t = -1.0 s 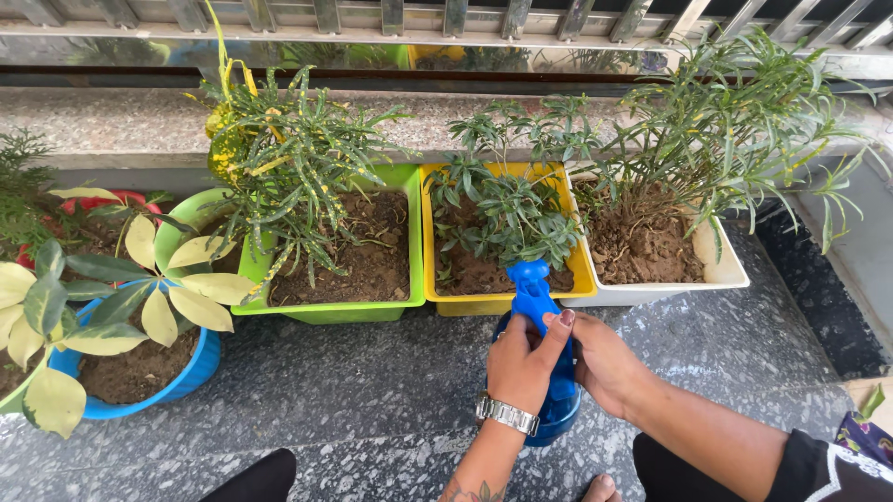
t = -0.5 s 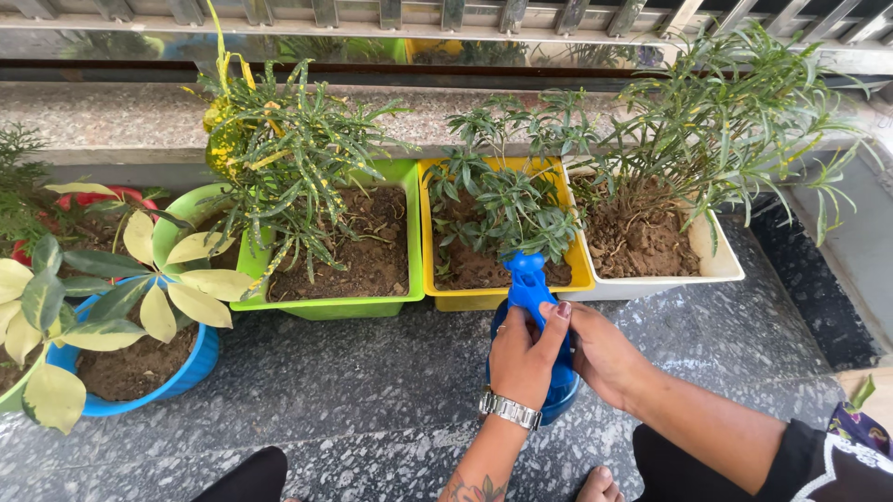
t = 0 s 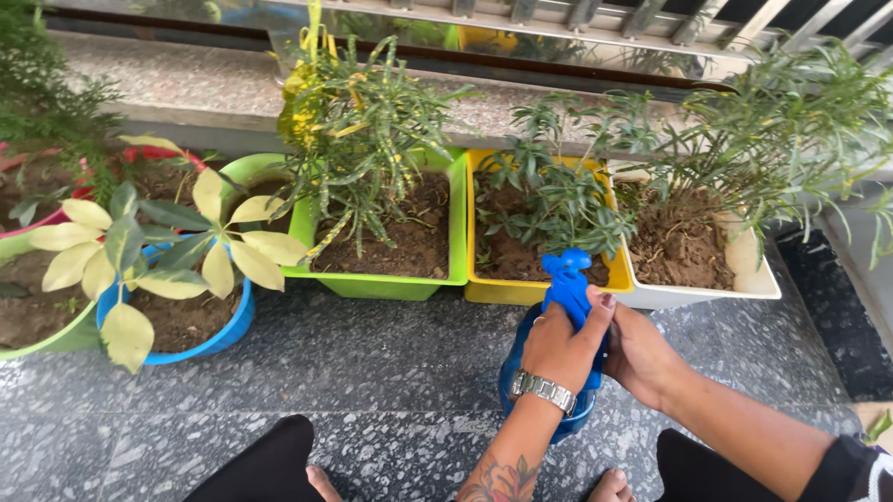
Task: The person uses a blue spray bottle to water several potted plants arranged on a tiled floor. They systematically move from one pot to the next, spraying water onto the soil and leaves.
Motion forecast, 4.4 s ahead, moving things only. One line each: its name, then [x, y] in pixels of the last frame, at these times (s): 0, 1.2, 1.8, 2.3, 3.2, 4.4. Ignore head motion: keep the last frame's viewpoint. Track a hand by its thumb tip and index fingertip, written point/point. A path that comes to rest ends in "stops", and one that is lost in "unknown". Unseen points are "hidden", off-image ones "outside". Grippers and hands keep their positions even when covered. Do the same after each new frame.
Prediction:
blue spray bottle: [558, 349] [532, 343] [533, 347] [478, 351] [458, 345] [456, 344]
left hand: [610, 303]/[570, 314] [580, 296]/[541, 316] [578, 301]/[542, 322] [508, 292]/[467, 329] [469, 290]/[453, 332] [470, 289]/[453, 331]
right hand: [599, 297]/[575, 306] [575, 295]/[549, 305] [569, 301]/[547, 308] [494, 291]/[474, 305] [463, 291]/[447, 310] [464, 291]/[447, 309]

